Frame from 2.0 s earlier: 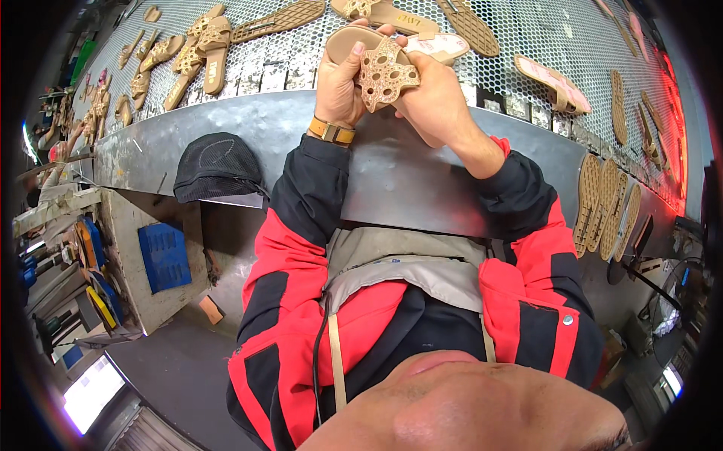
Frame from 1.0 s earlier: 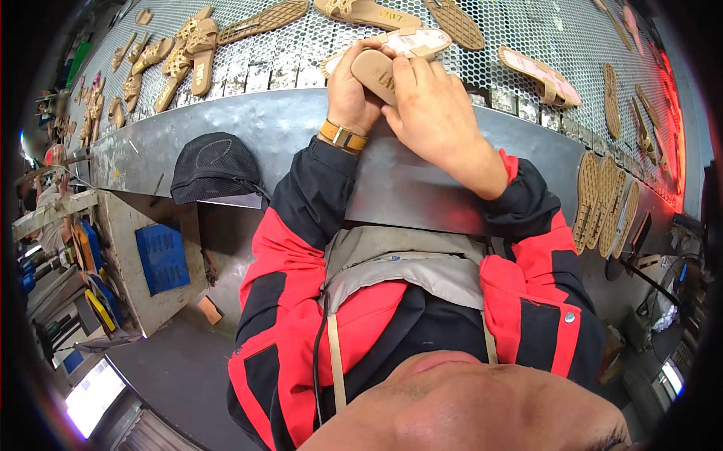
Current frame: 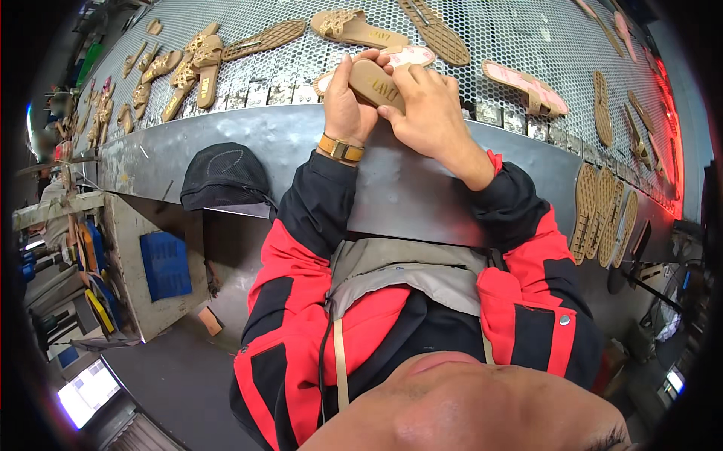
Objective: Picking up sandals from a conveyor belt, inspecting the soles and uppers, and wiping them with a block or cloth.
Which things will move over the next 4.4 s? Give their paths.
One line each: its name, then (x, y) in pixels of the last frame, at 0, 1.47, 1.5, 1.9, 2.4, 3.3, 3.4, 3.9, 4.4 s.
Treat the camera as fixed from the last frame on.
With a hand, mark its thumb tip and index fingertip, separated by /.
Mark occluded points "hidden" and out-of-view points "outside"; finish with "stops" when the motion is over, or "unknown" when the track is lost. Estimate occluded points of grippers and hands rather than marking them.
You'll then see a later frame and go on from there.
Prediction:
tan sandal with perforated strap: (386, 90) (436, 93) (436, 93) (426, 82) (494, 14) stops
tan sandal upper with pink underside: (404, 59) (404, 59) (404, 59) (404, 59) (404, 59) (495, 157) (524, 160) (597, 242) (552, 213)
brown lattice sole: (264, 39) (264, 39) (264, 39) (264, 39) (247, 45) (280, 20) (295, 13) (434, 138) (446, 149)
left hand: (338, 56)/(372, 55) (426, 80)/(439, 90) (427, 81)/(441, 87) (399, 62)/(423, 62) (302, 16)/(278, 7) outside outside (427, 56)/(445, 59) (444, 76)/(456, 70)
right hand: (386, 108)/(398, 78) (449, 59)/(434, 67) (451, 57)/(434, 65) (455, 75)/(438, 87) (408, 60)/(387, 29) (458, 180)/(462, 166) (472, 181)/(477, 166) (559, 203)/(596, 189) (510, 211)/(524, 167)

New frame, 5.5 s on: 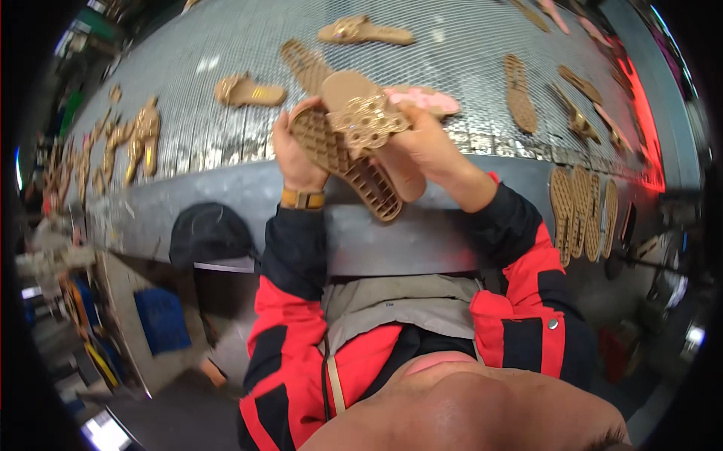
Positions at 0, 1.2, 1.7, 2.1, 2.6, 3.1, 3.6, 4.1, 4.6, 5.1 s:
tan sandal upper with pink underside: (373, 130) (381, 164) (392, 160) (402, 156) (419, 143) (420, 149) (413, 134) (467, 168) (443, 156) (447, 155)
brown lattice sole: (345, 163) hidden hidden hidden hidden hidden hidden (477, 171) hidden hidden
left hand: (285, 114)/(316, 96) (320, 121)/(352, 107) (330, 116)/(372, 88) (369, 117)/(381, 90) (395, 118)/(404, 109) (411, 118)/(414, 104) (376, 108)/(375, 92) (427, 122)/(452, 117) (402, 116)/(435, 120) (431, 117)/(452, 120)
right hand: (378, 129)/(370, 114) (386, 161)/(382, 158) (396, 161)/(394, 153) (403, 160)/(401, 148) (420, 147)/(417, 136) (429, 157)/(430, 147) (470, 161)/(439, 133) (470, 149)/(453, 124) (454, 179)/(465, 150) (459, 178)/(471, 154)

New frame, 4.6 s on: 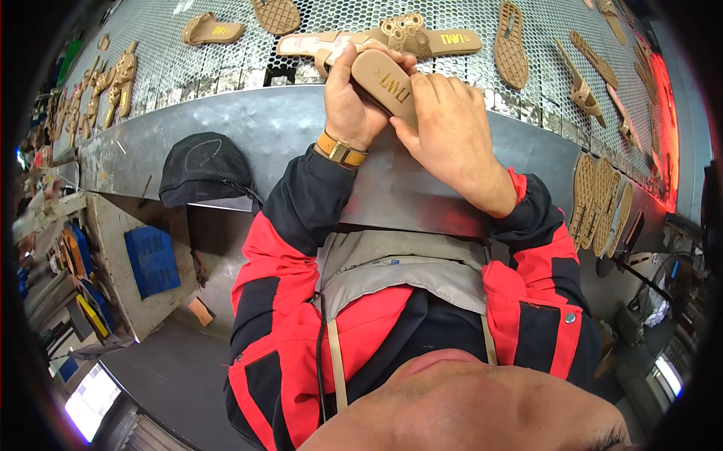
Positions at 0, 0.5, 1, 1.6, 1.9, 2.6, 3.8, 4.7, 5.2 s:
tan sandal upper with pink underside: (398, 95) (403, 94) (419, 80) (426, 81) (432, 86) (437, 2) stops
tan sandal upper with pink underside: (324, 46) (324, 46) (324, 46) (324, 46) (324, 46) (324, 46) (491, 121) (459, 117) (472, 113)
brown lattice sole: (275, 12) (275, 12) (275, 12) (275, 12) (275, 12) (265, 3) (398, 13) (452, 53) (503, 161)
left hand: (344, 46)/(381, 50) (368, 45)/(401, 51) (316, 35)/(410, 25) (388, 50)/(411, 41) (396, 48)/(422, 39) (288, 8)/(248, 24) (303, 15)/outside (426, 38)/(468, 39) (461, 55)/(485, 49)
right hand: (401, 120)/(416, 87) (409, 119)/(425, 93) (436, 101)/(430, 73) (435, 86)/(443, 82) (458, 74)/(456, 78) (388, 14)/outside (498, 140)/(494, 114) (489, 121)/(481, 110) (501, 112)/(495, 109)

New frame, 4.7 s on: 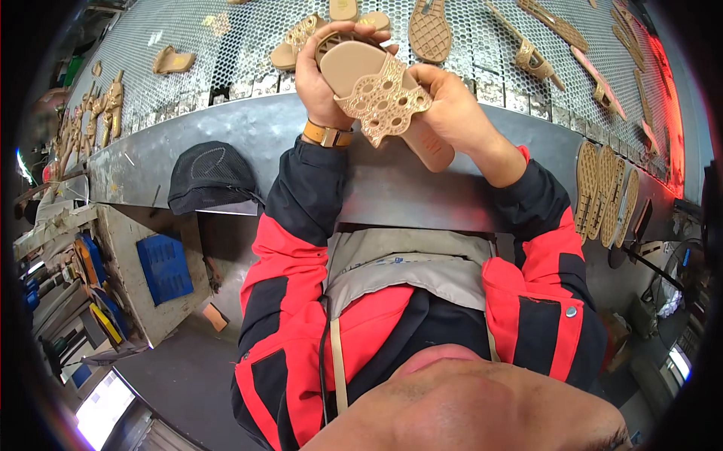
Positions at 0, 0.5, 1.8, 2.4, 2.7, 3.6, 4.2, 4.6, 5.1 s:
tan sandal upper with pink underside: (386, 104) (398, 98) (446, 99) (458, 99) (455, 94) (517, 123) (488, 101) (498, 103) (516, 102)
brown lattice sole: (334, 43) (415, 141) hidden hidden (474, 118) hidden hidden hidden hidden
left hand: (312, 36)/(351, 23) (342, 42)/(370, 28) (418, 56)/(424, 26) (429, 52)/(428, 30) (401, 37)/(399, 24) (441, 55)/(474, 55) (415, 44)/(460, 53) (440, 45)/(473, 61) (474, 47)/(483, 58)
right hand: (394, 101)/(389, 91) (408, 89)/(404, 87) (435, 104)/(441, 87) (444, 110)/(450, 93) (459, 110)/(432, 76) (495, 99)/(481, 75) (475, 117)/(486, 87) (479, 121)/(490, 92) (492, 115)/(506, 95)

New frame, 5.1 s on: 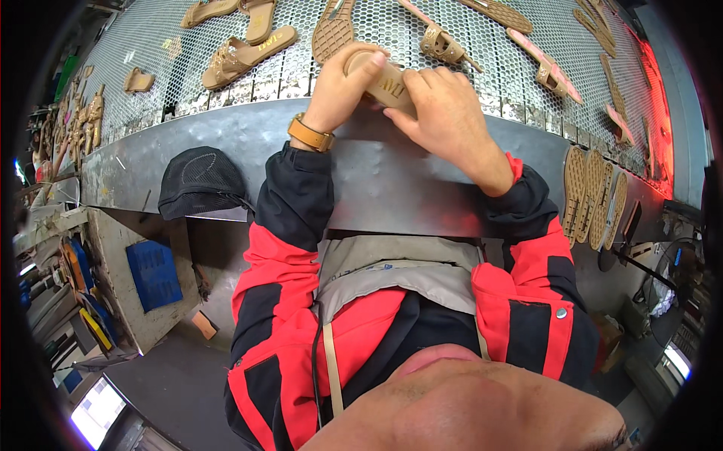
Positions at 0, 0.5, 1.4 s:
tan sandal upper with pink underside: (392, 87) (384, 22) (421, 79)
left hand: (361, 42)/(381, 51) (402, 71)/(408, 90) (413, 91)/(410, 42)
right hand: (397, 108)/(411, 86) (413, 73)/(422, 73) (433, 83)/(433, 70)

